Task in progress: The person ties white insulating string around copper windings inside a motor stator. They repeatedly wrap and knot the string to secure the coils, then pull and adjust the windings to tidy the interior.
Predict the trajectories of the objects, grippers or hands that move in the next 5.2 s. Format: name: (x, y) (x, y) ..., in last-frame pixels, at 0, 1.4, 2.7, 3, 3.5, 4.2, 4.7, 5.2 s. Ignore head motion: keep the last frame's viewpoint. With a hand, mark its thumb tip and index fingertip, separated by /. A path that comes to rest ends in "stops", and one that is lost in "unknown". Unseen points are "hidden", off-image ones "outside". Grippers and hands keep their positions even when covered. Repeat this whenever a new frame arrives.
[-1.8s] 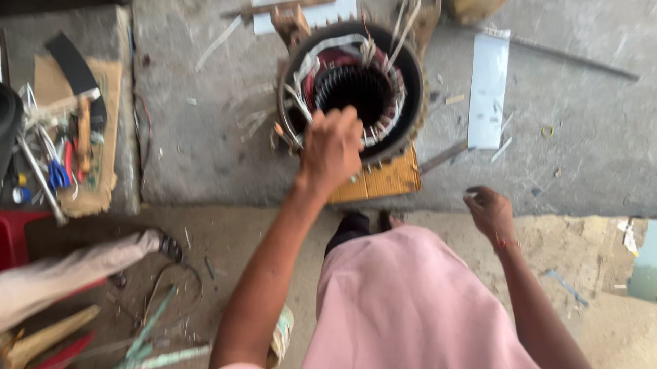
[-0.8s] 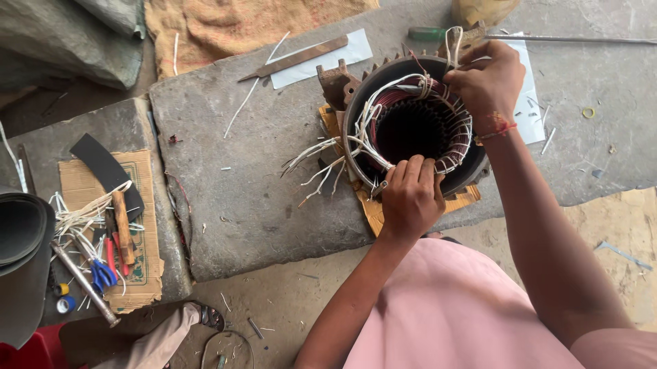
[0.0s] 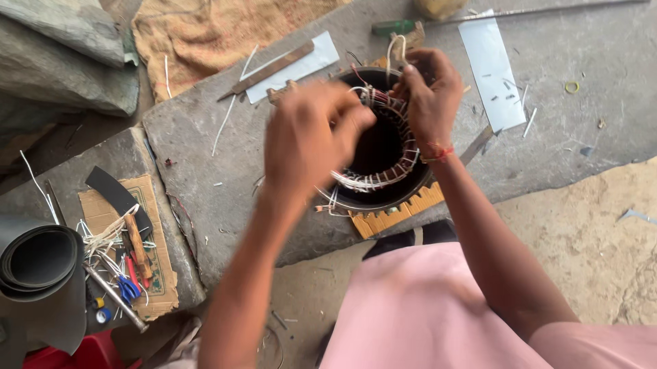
white insulating string: (395, 53) (401, 80) (379, 113) (375, 114) stops
left hand: (367, 114)/(354, 113) (398, 108)/(393, 102) (373, 125)/(375, 132) (373, 123)/(376, 132) (378, 121)/(379, 129) (377, 131)/(376, 131) (374, 133)/(375, 132) (372, 135)/(370, 134)
right hand: (409, 65)/(407, 58) (427, 101)/(421, 89) (392, 169)/(386, 140) (396, 164)/(388, 134) (394, 163)/(392, 140) (394, 171)/(388, 146) (389, 166)/(390, 140) (386, 167)/(385, 141)

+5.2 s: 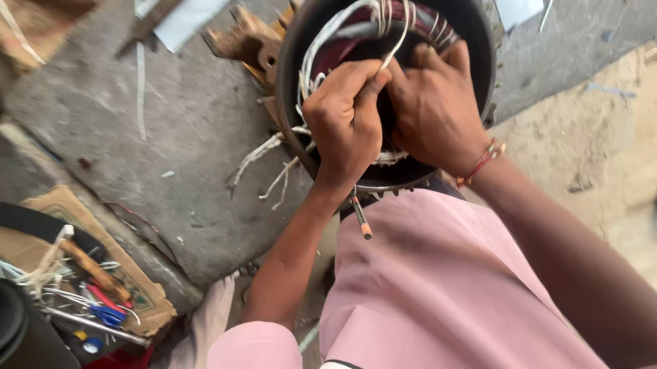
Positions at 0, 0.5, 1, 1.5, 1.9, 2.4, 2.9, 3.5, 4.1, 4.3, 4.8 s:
white insulating string: (397, 43) (446, 3) outside outside outside outside outside outside outside outside outside
left hand: (380, 70)/(377, 69) (439, 2)/(440, 1) outside outside outside outside outside (390, 10)/(379, 24) outside/(382, 10) (396, 2)/(383, 13) (395, 35)/(384, 35)
right hand: (392, 108)/(387, 71) (398, 65)/(405, 65) (430, 13)/(427, 20) outside (423, 7)/outside (417, 3)/outside (402, 4)/outside (403, 4)/outside outside (406, 0)/outside (401, 5)/outside

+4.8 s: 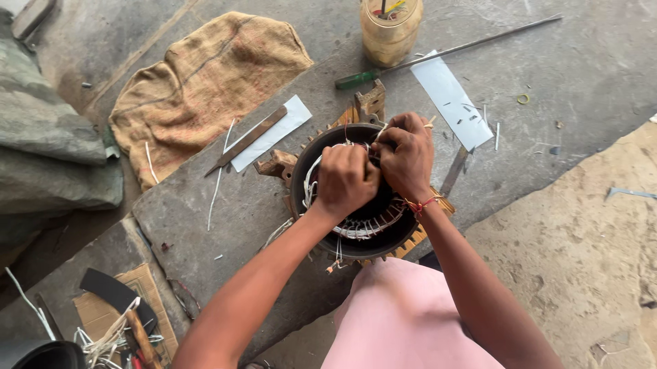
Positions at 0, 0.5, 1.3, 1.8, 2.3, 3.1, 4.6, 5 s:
left hand: (369, 162)/(362, 163) (368, 158)/(360, 158) (373, 204)/(355, 165) (361, 194)/(361, 160) (367, 188)/(353, 164) (364, 165)/(363, 163) (358, 117)/(365, 117) (343, 114)/(349, 118)
right hand: (376, 146)/(380, 143) (374, 145)/(379, 141) (372, 150)/(378, 145) (374, 151)/(378, 148) (373, 151)/(379, 147) (373, 155)/(376, 149) (343, 153)/(347, 150) (346, 148)/(350, 150)

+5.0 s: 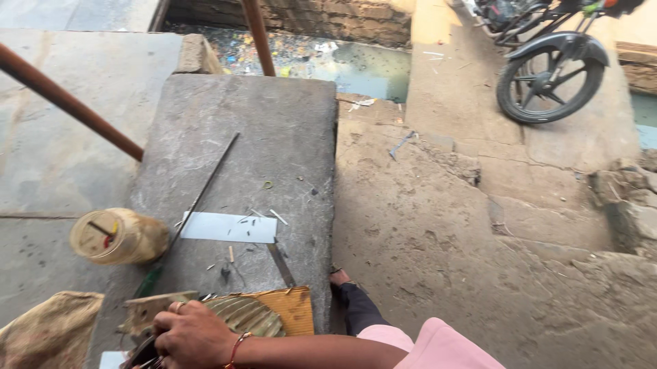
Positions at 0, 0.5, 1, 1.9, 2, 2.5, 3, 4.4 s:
left hand: (147, 329)/(159, 323) outside/(128, 358) (130, 337)/(134, 326) outside outside outside outside outside
right hand: (164, 360)/(171, 356) (163, 357)/(173, 354) (157, 367)/(169, 354) outside outside outside (210, 362)/(177, 365) outside

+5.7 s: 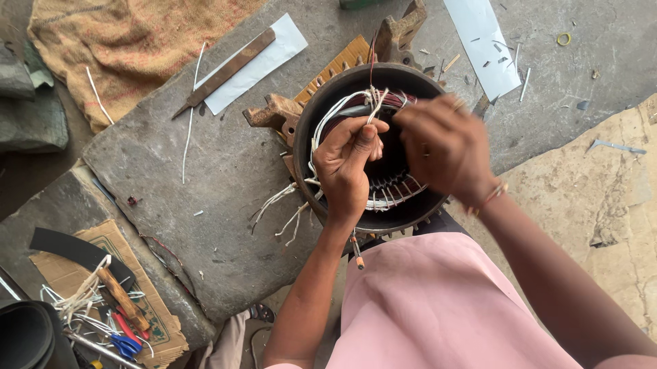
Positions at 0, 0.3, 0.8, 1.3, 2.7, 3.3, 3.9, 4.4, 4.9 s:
white insulating string: (375, 109) (384, 116) (384, 115) (386, 117) (373, 121) (380, 120) (385, 123) (383, 123) (379, 125)
left hand: (370, 129)/(382, 129) (377, 142)/(386, 144) (370, 139)/(378, 139) (373, 141)/(378, 138) (361, 150)/(368, 148) (372, 147)/(377, 142) (373, 148)/(376, 143) (369, 148)/(369, 142) (362, 148)/(363, 143)
right hand: (406, 123)/(394, 115) (392, 157)/(376, 133) (386, 166)/(381, 150) (392, 173)/(390, 165) (382, 147)/(377, 124) (383, 165)/(380, 158) (387, 168)/(382, 158) (388, 168)/(381, 152) (389, 170)/(381, 151)

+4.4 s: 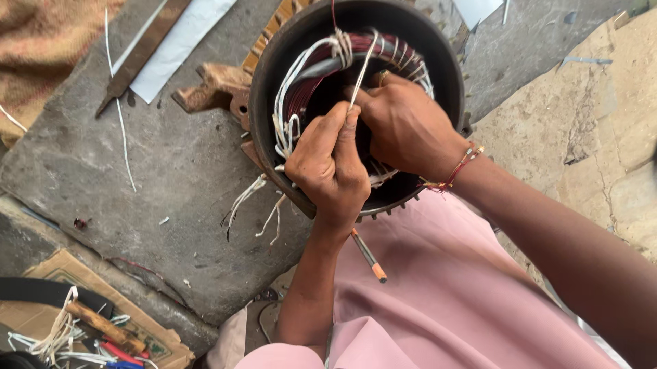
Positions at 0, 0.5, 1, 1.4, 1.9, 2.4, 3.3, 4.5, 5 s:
white insulating string: (362, 72) (357, 75) (357, 71) (356, 72) (345, 49) outside outside outside outside
left hand: (350, 108)/(348, 100) (341, 110)/(341, 103) (342, 110)/(343, 101) (342, 110)/(338, 101) (335, 68)/(354, 67) outside outside (242, 61)/(243, 73) (335, 41)/(316, 37)
right hand: (372, 128)/(361, 109) (374, 130)/(361, 109) (373, 132)/(356, 105) (372, 128)/(356, 106) (359, 101)/(339, 74) (388, 75)/(366, 53) (380, 11)/outside (370, 1)/(358, 0) (369, 1)/outside

